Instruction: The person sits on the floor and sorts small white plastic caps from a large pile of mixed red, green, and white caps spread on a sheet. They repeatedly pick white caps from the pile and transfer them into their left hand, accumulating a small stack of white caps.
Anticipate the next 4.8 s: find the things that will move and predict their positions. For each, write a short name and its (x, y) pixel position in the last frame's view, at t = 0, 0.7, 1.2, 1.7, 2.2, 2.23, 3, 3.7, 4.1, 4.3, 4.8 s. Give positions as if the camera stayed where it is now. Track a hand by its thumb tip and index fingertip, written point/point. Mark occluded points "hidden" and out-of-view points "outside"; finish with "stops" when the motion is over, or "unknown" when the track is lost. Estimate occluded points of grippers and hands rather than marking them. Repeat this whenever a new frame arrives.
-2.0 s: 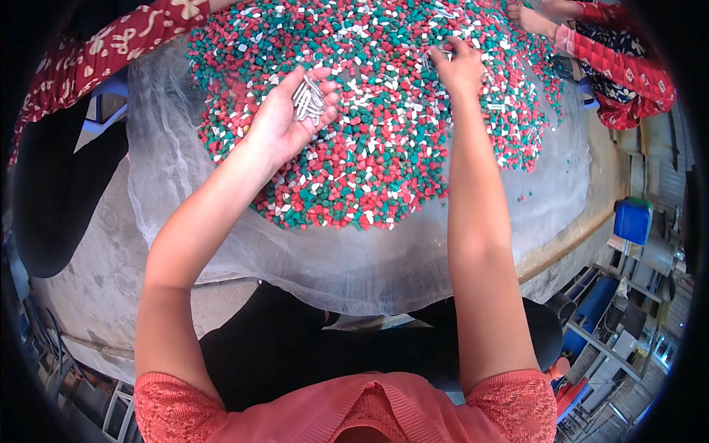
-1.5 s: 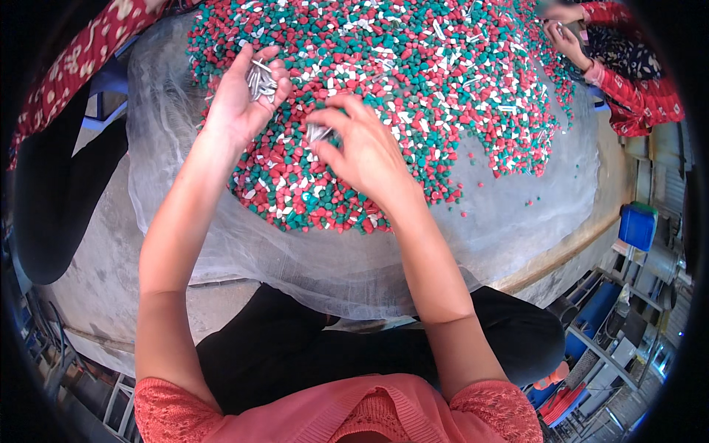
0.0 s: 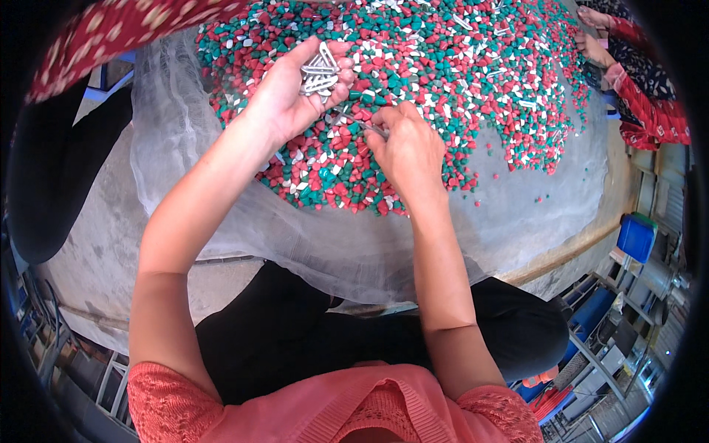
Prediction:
bunch of silvery-white clips: (319, 73) (294, 82) (289, 74) (276, 72) (250, 69) (250, 68) (245, 82) (376, 35) hidden hidden hidden
pile of red, green and white pieces: (388, 89) (388, 89) (388, 89) (388, 89) (388, 89) (388, 89) (388, 89) (388, 89) (388, 89) (388, 89) (466, 71)
left hand: (314, 40)/(343, 47) (284, 47)/(317, 51) (278, 42)/(311, 42) (264, 41)/(290, 42) (239, 42)/(259, 40) (237, 43)/(258, 40) (226, 59)/(249, 51) (355, 2)/(385, 4) unknown
right hand: (372, 136)/(384, 124) (358, 113)/(357, 94) (367, 83)/(370, 75) (357, 70)/(367, 62) (310, 99)/(325, 93) (310, 100)/(325, 93) (292, 47)/(303, 39) (469, 119)/(470, 114) (503, 155)/(510, 145) (525, 164)/(535, 159) (502, 95)/(504, 99)

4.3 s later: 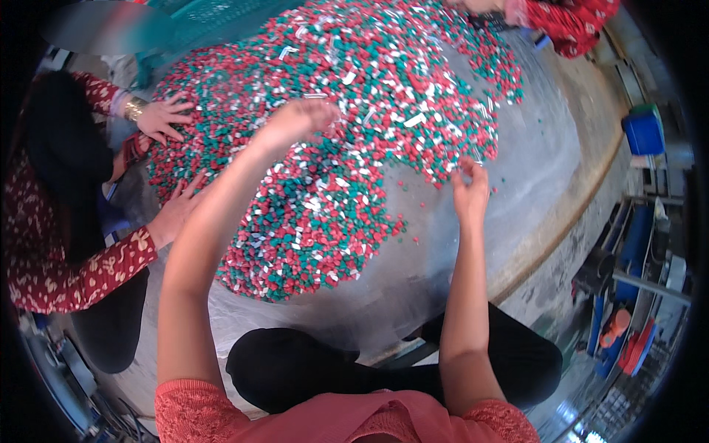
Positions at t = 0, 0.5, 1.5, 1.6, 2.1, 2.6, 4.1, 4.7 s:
pile of red, green and white pieces: (332, 138) (324, 140) (312, 181) stops
left hand: (330, 106)/(335, 105) (361, 126)/(360, 118) (275, 211)/(280, 199) (277, 207)/(280, 195) (275, 177)/(271, 169) (284, 148)/(285, 138) (247, 193)/(257, 187) (239, 180)/(258, 176)
right hand: (455, 171)/(464, 159) (391, 128)/(401, 126) (308, 179)/(312, 170) (306, 167)/(313, 158) (297, 155)/(304, 146) (303, 153)/(304, 147) (323, 170)/(330, 160) (321, 161)/(315, 158)

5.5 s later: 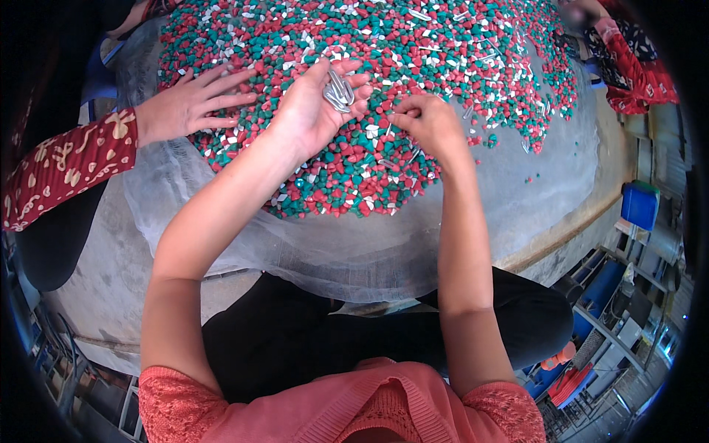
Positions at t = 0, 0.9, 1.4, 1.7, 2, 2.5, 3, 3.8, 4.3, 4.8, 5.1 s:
bunch of silvery-white clips: (338, 92) (367, 96) (392, 101) (380, 98) (378, 100) (379, 97) (363, 85) (343, 82) (352, 100) (352, 102) (361, 109)
left hand: (329, 59)/(357, 65) (365, 61)/(386, 71) (389, 68)/(414, 77) (376, 65)/(403, 72) (373, 65)/(400, 73) (376, 66)/(402, 74) (358, 53)/(386, 57) (335, 50)/(364, 52) (345, 64)/(375, 71) (342, 67)/(370, 73) (348, 71)/(381, 78)
right hand: (392, 111)/(402, 106) (447, 103)/(450, 98) (471, 111)/(478, 113) (462, 121)/(466, 116) (461, 137)/(465, 125) (444, 125)/(446, 123) (435, 137)/(445, 132) (397, 174)/(402, 163) (409, 140)/(410, 133) (399, 173)/(409, 168) (427, 90)/(430, 91)

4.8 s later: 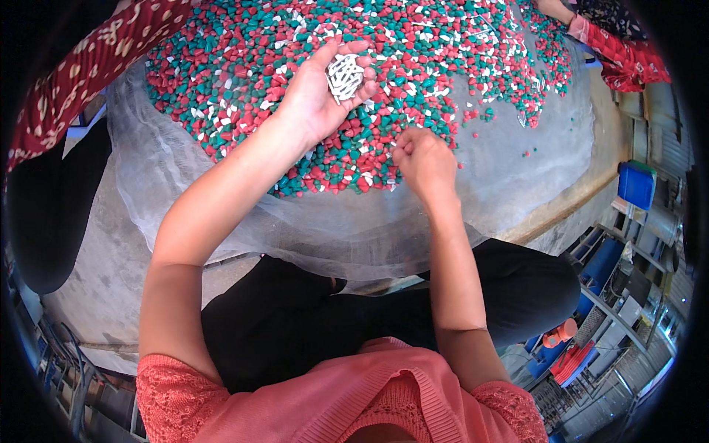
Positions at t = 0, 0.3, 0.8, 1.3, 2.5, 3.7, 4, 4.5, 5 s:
bunch of silvery-white clips: (345, 76) (353, 83) (258, 35) (261, 37) (262, 40) (316, 55) (312, 56) (215, 36) (194, 47)
pile of red, green and white pieces: (360, 78) (360, 78) (369, 62) (358, 64) (358, 64) (358, 64) (358, 64) (344, 61) (343, 65)
left hand: (333, 42)/(361, 47) (339, 46)/(372, 52) (242, 1)/outside (250, 5)/(270, 3) (252, 10)/(273, 6) (306, 20)/(333, 25) (291, 28)/(324, 28) (195, 15)/outside (173, 28)/(193, 12)
right hand: (395, 147)/(405, 142) (420, 62)/(423, 64) (295, 74)/(314, 54) (423, 64)/(422, 55) (433, 51)/(432, 45) (421, 59)/(426, 59) (379, 14)/(384, 5) (303, 54)/(314, 44) (382, 38)/(381, 34)

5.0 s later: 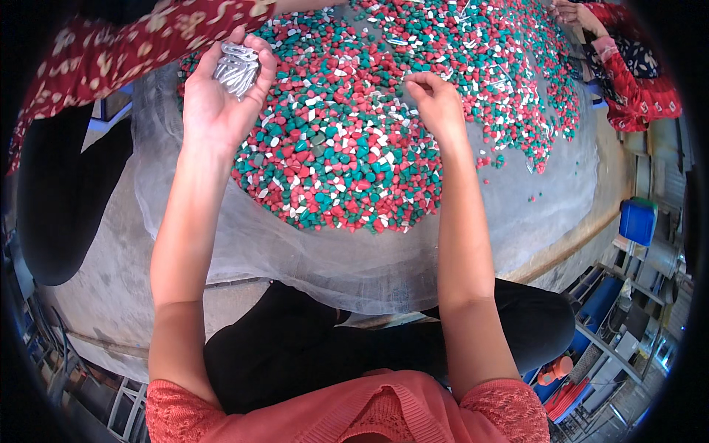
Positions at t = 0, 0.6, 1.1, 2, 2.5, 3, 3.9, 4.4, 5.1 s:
bunch of silvery-white clips: (236, 69) (232, 59) (203, 67) (253, 58) (250, 62) (245, 64) (242, 66) (237, 66) (243, 63)
small bunch of silvery-white clips: hidden hidden hidden hidden (445, 60) (459, 59) (453, 55) (433, 68) (409, 84)
left hand: (217, 45)/(239, 33) (215, 35)/(240, 15) (187, 44)/(207, 27) (233, 32)/(258, 20) (232, 36)/(257, 22) (225, 40)/(249, 26) (221, 42)/(243, 30) (216, 44)/(237, 31) (227, 40)/(247, 27)
right hand: (409, 83)/(408, 79) (275, 96)/(296, 72) (451, 60)/(453, 51) (438, 79)/(435, 71) (447, 66)/(449, 56) (468, 47)/(454, 52) (459, 38)/(450, 38) (391, 37)/(394, 32) (396, 89)/(407, 89)

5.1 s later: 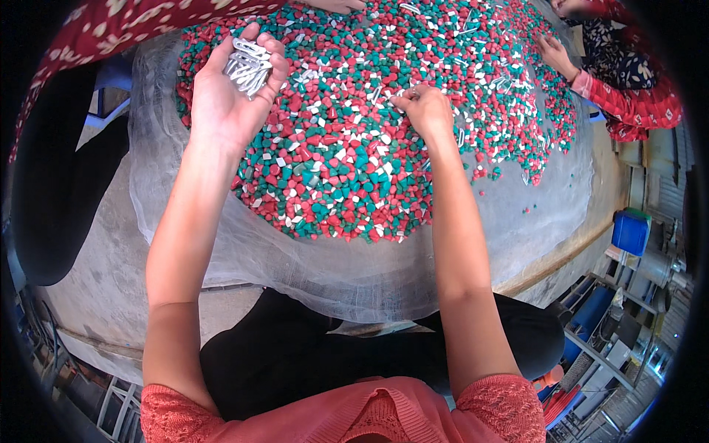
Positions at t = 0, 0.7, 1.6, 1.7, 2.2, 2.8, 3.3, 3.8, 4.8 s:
bunch of silvery-white clips: (247, 65) (235, 64) (244, 63) (248, 60) (251, 60) (263, 57) (261, 61) (256, 63) (270, 71)
small bunch of silvery-white clips: (411, 94) (399, 81) (429, 80) (432, 80) (425, 85) (417, 92) (453, 114) (488, 139) (419, 87)
left hand: (232, 40)/(253, 28) (214, 38)/(238, 27) (226, 37)/(251, 26) (230, 34)/(253, 19) (231, 36)/(256, 22) (245, 30)/(270, 15) (245, 32)/(271, 21) (237, 34)/(264, 25) (254, 41)/(280, 32)
right hand: (398, 99)/(409, 99) (379, 91)/(384, 89) (402, 86)/(395, 83) (414, 81)/(407, 77) (408, 100)/(405, 98) (407, 96)/(407, 87) (449, 128)/(455, 122) (487, 119)/(481, 118) (408, 89)/(409, 86)

